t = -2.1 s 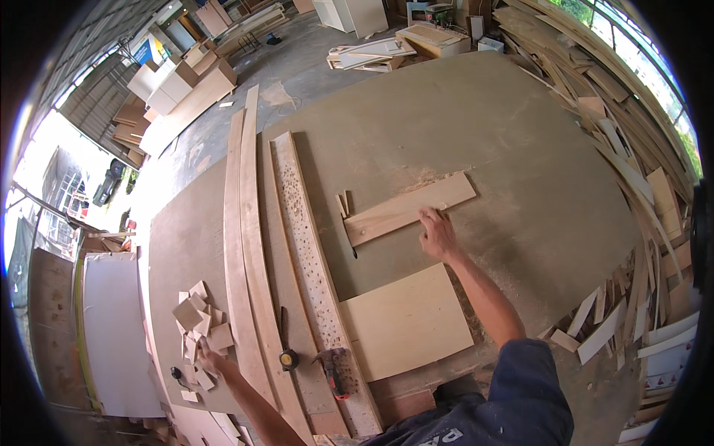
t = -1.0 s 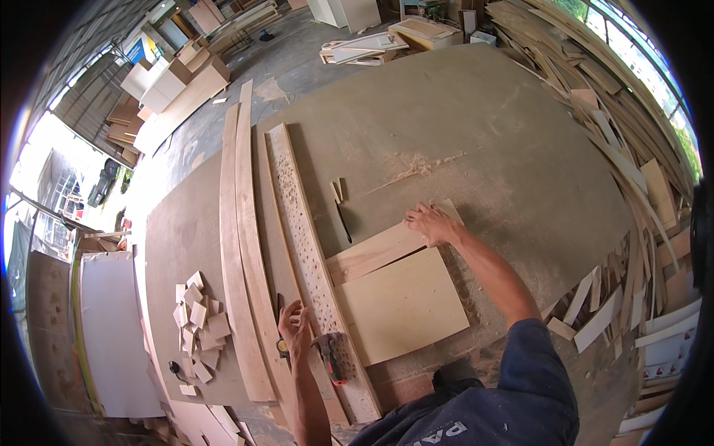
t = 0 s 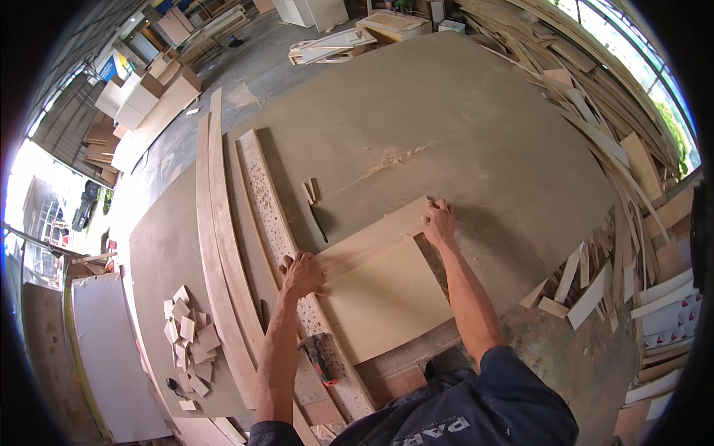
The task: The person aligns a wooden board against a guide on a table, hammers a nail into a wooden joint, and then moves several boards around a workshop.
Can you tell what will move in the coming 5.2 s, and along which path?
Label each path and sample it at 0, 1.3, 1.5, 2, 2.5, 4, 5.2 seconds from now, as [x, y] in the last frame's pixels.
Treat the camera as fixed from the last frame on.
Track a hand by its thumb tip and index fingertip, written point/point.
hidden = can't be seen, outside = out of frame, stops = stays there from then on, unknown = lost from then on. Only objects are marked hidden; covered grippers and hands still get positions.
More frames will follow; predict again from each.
short plywood board: [374, 241] [377, 239] [373, 231] [366, 209] [359, 197] [366, 197] [355, 252]
wide rectangular plywood panel: [386, 299] [385, 296] [382, 290] [370, 268] [363, 263] [386, 303] [386, 303]
left hand: [325, 294]/[311, 257] [329, 295]/[314, 255] [324, 288]/[310, 248] [313, 269]/[301, 230] [311, 261]/[299, 223] [242, 370]/[242, 365] [319, 301]/[302, 284]
right hand: [426, 217]/[432, 204] [401, 349]/[399, 324] [397, 342]/[394, 317] [386, 323]/[381, 296] [379, 314]/[375, 290] [385, 189]/[384, 169] [395, 239]/[389, 232]

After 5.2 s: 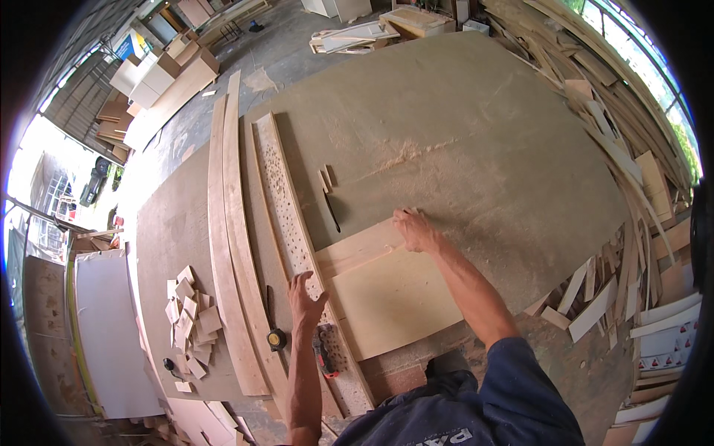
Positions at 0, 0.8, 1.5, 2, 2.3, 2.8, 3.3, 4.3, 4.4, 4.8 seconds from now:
short plywood board: [366, 245] [378, 241] [370, 227] [366, 210] [369, 201] [362, 195] [362, 195] [387, 200] [389, 211] [351, 243]
wide rectangular plywood panel: [396, 301] [399, 295] [388, 282] [383, 264] [380, 258] [373, 251] [390, 289] stops
small plywood square: hidden hidden hidden [326, 225] [325, 221] [318, 217] [328, 253] hidden hidden hidden
left hand: [326, 292]/[310, 273] [340, 294]/[328, 252] [333, 279]/[321, 237] [325, 262]/[320, 228] [324, 253]/[315, 213] [320, 246]/[310, 211] [322, 265]/[318, 244] [249, 343]/[246, 340] [253, 338]/[249, 335] [277, 310]/[275, 305]
right hand: [407, 236]/[402, 228] [409, 345]/[407, 317] [405, 333]/[404, 310] [397, 316]/[394, 291] [392, 307]/[392, 284] [386, 297]/[386, 276] [404, 338]/[405, 319] [422, 213]/[409, 184] [427, 220]/[415, 192] [392, 242]/[379, 225]

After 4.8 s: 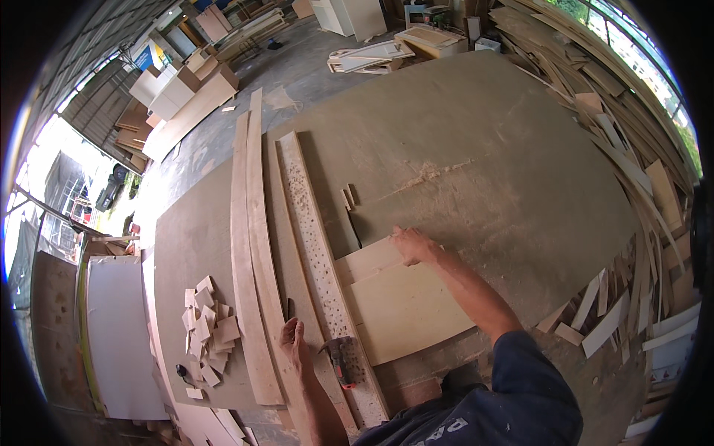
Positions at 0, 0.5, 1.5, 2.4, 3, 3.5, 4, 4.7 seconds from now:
short plywood board: [371, 259] [375, 259] [379, 257] [373, 219] [374, 215] [374, 215] [379, 219] [363, 262]
wide rectangular plywood panel: [407, 309] [407, 309] [412, 307] [398, 275] [407, 299] [411, 305] stops
small plywood square: hidden hidden hidden [344, 237] [352, 264] [283, 274] [219, 306] [219, 306]
left hand: [298, 322]/[296, 318] [351, 288]/[338, 262] [353, 291]/[344, 259] [342, 260]/[334, 230] [349, 286]/[342, 258] [272, 294]/[267, 288] [274, 351]/[271, 349] [335, 293]/[330, 288]
right hand: [412, 258]/[399, 242] [407, 257]/[398, 246] [422, 356]/[420, 337] [413, 319]/[407, 304] [424, 345]/[416, 331] [417, 276]/[418, 264] [403, 225]/[392, 201] [392, 264]/[387, 254]

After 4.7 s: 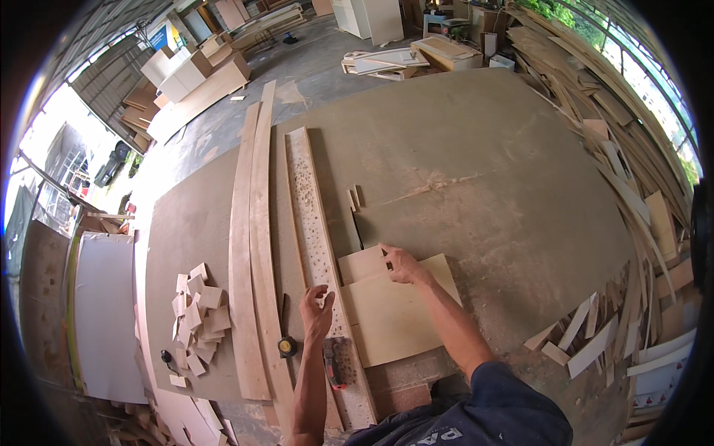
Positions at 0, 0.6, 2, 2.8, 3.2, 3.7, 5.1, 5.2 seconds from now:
short plywood board: [364, 264] [365, 267] [363, 265] [365, 228] [367, 225] [367, 225] [523, 182] [594, 177]
wide rectangular plywood panel: [403, 311] [403, 311] [408, 313] [398, 279] [405, 284] [407, 318] stops
long plywood strip: [240, 248] [240, 248] [240, 248] [240, 248] [240, 248] [240, 248] [240, 248] [210, 297]
small plywood square: hidden hidden hidden [348, 235] [356, 243] [354, 279] [213, 321] [213, 321]
left hand: [332, 294]/[328, 287] [356, 298]/[352, 256] [349, 302]/[346, 260] [341, 268]/[338, 231] [344, 277]/[340, 240] [342, 284]/[341, 271] [263, 393]/[243, 395] [262, 392]/[241, 394]
right hand: [391, 270]/[386, 259] [386, 285]/[380, 273] [411, 364]/[413, 341] [401, 328]/[402, 306] [403, 335]/[406, 312] [414, 357]/[418, 338] [522, 219]/[534, 218] [550, 246]/[557, 247]

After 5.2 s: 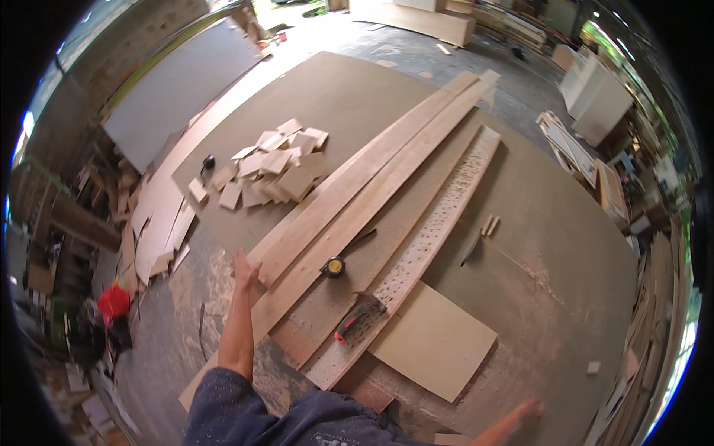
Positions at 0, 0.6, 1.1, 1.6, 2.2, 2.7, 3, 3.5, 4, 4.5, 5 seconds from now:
wide rectangular plywood panel: [434, 340] [434, 340] [434, 340] [434, 340] [434, 340] [434, 340] [434, 340] [434, 340] [440, 348] [434, 356] [435, 357]
long plywood strip: [346, 167] [375, 169] [367, 168] [295, 161] [288, 200] [357, 195] [448, 289] [500, 395] [519, 407] [520, 352] [516, 350]
left hand: [268, 264]/[250, 247] [281, 282]/[276, 253] [274, 278]/[270, 260] [189, 227]/[196, 225] [123, 322]/[115, 314] [130, 331]/[133, 318] [202, 294]/[204, 279] [437, 342]/[439, 330] [449, 334]/[452, 299] [431, 335]/[434, 306] [436, 327]/[437, 298]
right hand: [543, 400]/[543, 407] [502, 439]/[504, 440] [493, 433]/[494, 434] [518, 398]/[522, 396] [316, 192]/[292, 194] [320, 203]/[315, 195] [461, 306]/[480, 291] [529, 433]/[535, 429] outside/[536, 445] [530, 362]/[535, 365] [521, 352]/[518, 356]

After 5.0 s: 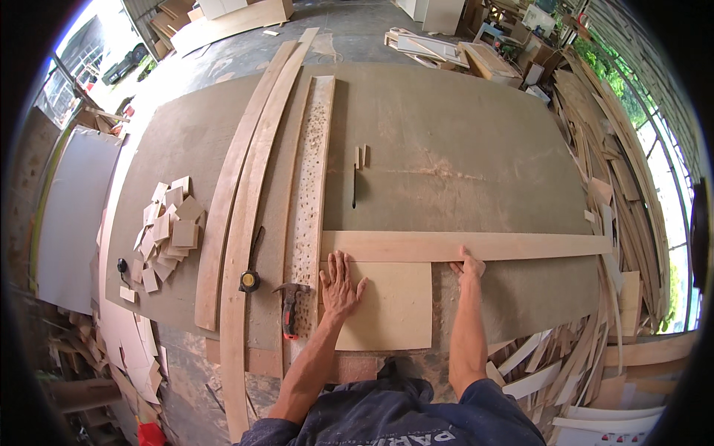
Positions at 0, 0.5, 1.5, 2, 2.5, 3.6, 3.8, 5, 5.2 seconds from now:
long plywood strip: [463, 246] [464, 247] [459, 250] [460, 249] [473, 217] [523, 194] [476, 231] [466, 246] [465, 247]
left hand: [363, 279]/[345, 255] [361, 280]/[342, 258] [360, 287]/[344, 262] [356, 289]/[341, 264] [346, 284]/[337, 263] [405, 147]/[400, 143] [350, 166]/[352, 156] [378, 268]/[369, 245] [368, 271]/[359, 249]
right hand: [463, 247]/[464, 251] [474, 264]/[469, 233] [470, 263]/[457, 237] [468, 266]/[454, 237] [487, 231]/[491, 204] [616, 378]/[630, 382] [594, 335]/[613, 330] [504, 251]/[504, 251] [499, 252]/[498, 254]

